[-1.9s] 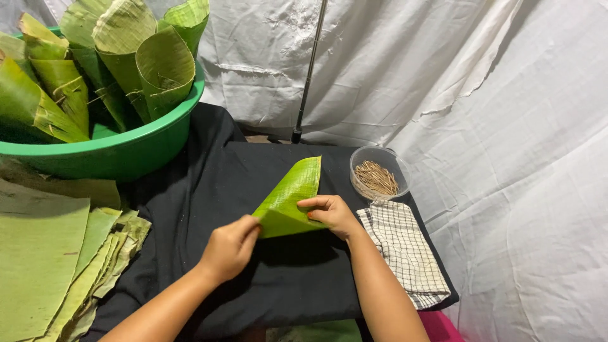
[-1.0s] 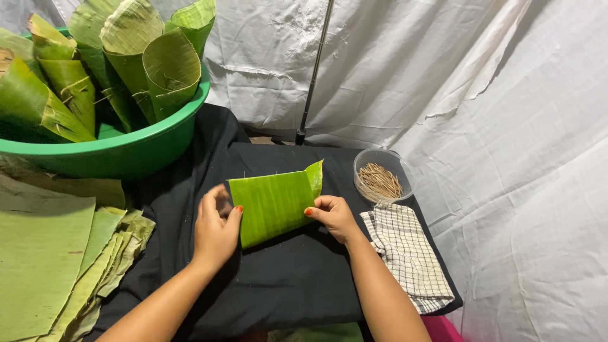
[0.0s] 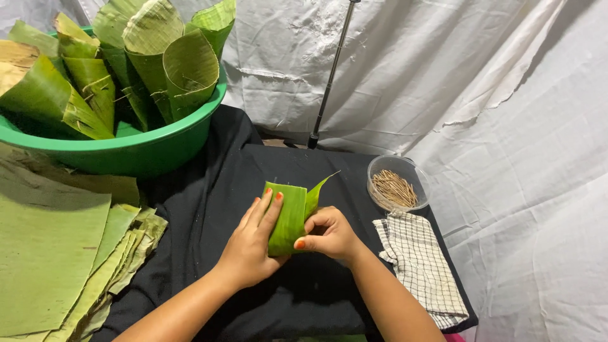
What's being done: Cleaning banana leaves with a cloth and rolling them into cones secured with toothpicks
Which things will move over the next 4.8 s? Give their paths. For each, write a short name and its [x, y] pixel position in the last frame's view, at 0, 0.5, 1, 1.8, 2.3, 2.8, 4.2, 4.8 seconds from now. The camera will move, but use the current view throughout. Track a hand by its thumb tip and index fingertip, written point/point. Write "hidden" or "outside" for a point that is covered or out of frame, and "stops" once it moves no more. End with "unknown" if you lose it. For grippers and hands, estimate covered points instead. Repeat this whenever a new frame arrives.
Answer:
banana leaf rolled into a cone: [290, 218] [286, 233] [287, 235] [292, 203] [286, 195] [290, 195] [282, 196] [349, 167]
left hand: [286, 254]/[279, 196] [280, 276]/[296, 243] [281, 260]/[284, 256] [272, 211]/[286, 207] [288, 242]/[289, 221] [293, 245]/[294, 222] [258, 200]/[254, 196] [342, 178]/[338, 184]
right hand: [298, 248]/[307, 243] [301, 247]/[309, 237] [307, 250]/[310, 240] [303, 207]/[320, 186] [294, 213]/[308, 183] [299, 209]/[302, 208] [352, 185]/[352, 167] [409, 178]/[412, 169]

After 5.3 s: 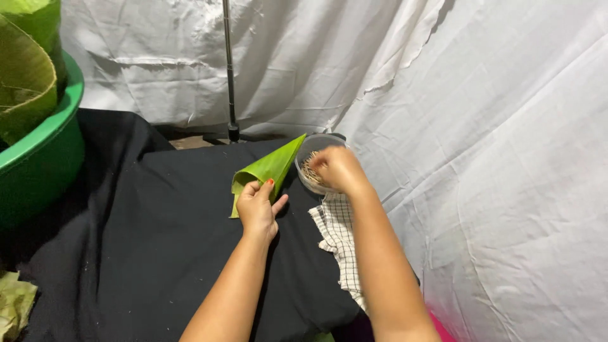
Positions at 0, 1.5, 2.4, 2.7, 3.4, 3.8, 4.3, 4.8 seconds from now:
banana leaf rolled into a cone: [268, 169] [264, 164] [261, 164] [268, 162] [274, 161] stops
left hand: [269, 180]/[265, 186] [269, 174]/[265, 179] [261, 177]/[261, 180] [258, 176]/[257, 170] [262, 178]/[260, 177] [265, 178]/[259, 173] [266, 179]/[260, 175] [264, 177]/[259, 178]
right hand: [321, 169]/[314, 171] [282, 178]/[275, 175] [274, 181]/[271, 179] [278, 179]/[274, 179] [279, 177]/[276, 179] stops

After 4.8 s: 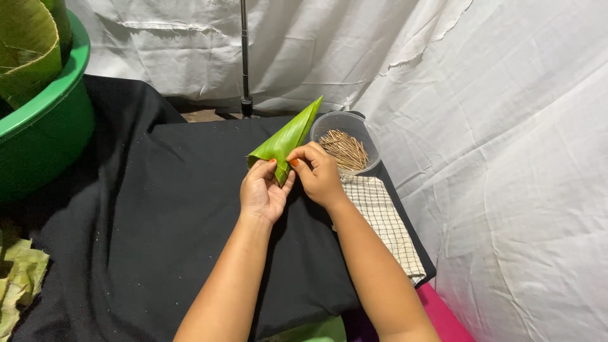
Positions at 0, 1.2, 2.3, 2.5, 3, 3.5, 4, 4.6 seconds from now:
banana leaf rolled into a cone: [286, 142] [288, 138] [285, 138] [286, 136] [289, 134] [301, 146] [288, 127] [283, 132]
wooden toothpick: [286, 161] [285, 160] [285, 159] [286, 158] [287, 158] [292, 168] [278, 145] [279, 121]
left hand: [274, 161]/[268, 162] [278, 160]/[270, 164] [280, 158]/[273, 162] [277, 157]/[272, 158] [280, 156]/[267, 140] [286, 161]/[282, 150] [285, 150]/[255, 145] [283, 155]/[290, 150]
right hand: [290, 158]/[288, 160] [288, 157]/[288, 160] [287, 158]/[288, 158] [292, 158]/[297, 155] [300, 150]/[319, 139] [327, 138]/[376, 115] [339, 133]/[348, 137] [327, 142]/[323, 143]

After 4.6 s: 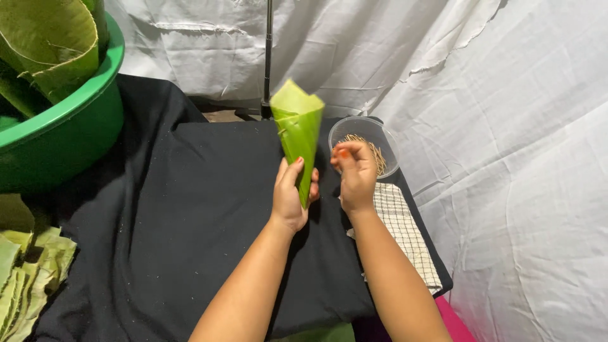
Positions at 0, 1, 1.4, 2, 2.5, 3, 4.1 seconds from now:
banana leaf rolled into a cone: [298, 136] [359, 145] [329, 144] [100, 75] outside outside outside
wooden toothpick: [295, 124] [350, 161] [325, 151] hidden hidden hidden hidden
left hand: [298, 158]/[305, 153] [312, 160]/[325, 169] [290, 157]/[294, 173] [8, 112]/[77, 130] outside outside outside
right hand: [342, 148]/[338, 147] [406, 142]/[355, 123] [381, 124]/[340, 111] [168, 28]/[102, 12] outside outside outside

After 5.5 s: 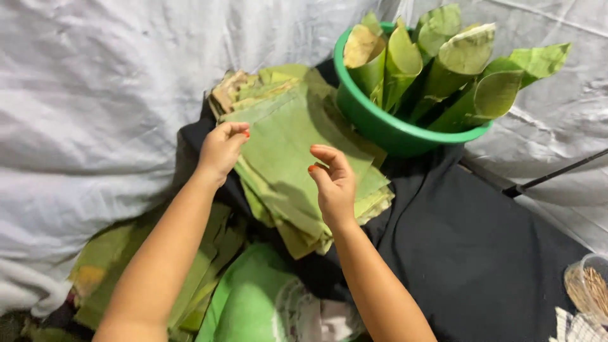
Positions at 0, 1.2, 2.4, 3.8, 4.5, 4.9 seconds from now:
flat rectangular banana leaf: [290, 157] [313, 172] [492, 287] [479, 276] [477, 271] [485, 278]
white checkered cloth: [581, 328] [581, 328] [581, 328] [534, 314] [498, 294] [542, 336]
left hand: [245, 138]/[248, 127] [243, 158]/[243, 154] [420, 265]/[420, 254] [417, 255]/[410, 260] stops
right hand: [309, 168]/[312, 151] [354, 232]/[355, 220] outside [534, 315]/[562, 310] [472, 282]/[480, 264] [553, 313]/[556, 307]

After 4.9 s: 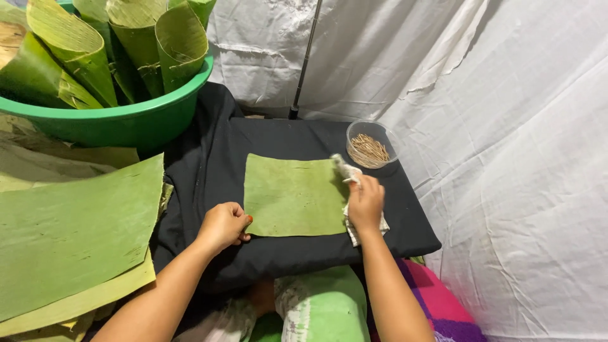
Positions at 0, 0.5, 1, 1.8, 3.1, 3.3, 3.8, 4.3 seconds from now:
white checkered cloth: [361, 201] [306, 204] [337, 180] [298, 187] [353, 196] [307, 208] [298, 219] [290, 206]
left hand: [247, 220]/[246, 227] [250, 222]/[246, 229] [248, 222]/[246, 230] [247, 220]/[244, 229] [250, 221]/[246, 229] [252, 222]/[246, 230] [249, 224]/[243, 233] [338, 238]/[318, 208]
right hand: [352, 183]/[353, 177] [278, 207]/[278, 187] [323, 168]/[320, 163] [278, 193]/[280, 176] [343, 184]/[348, 174] [295, 188]/[308, 178] [333, 206]/[331, 191] [342, 207]/[338, 194]

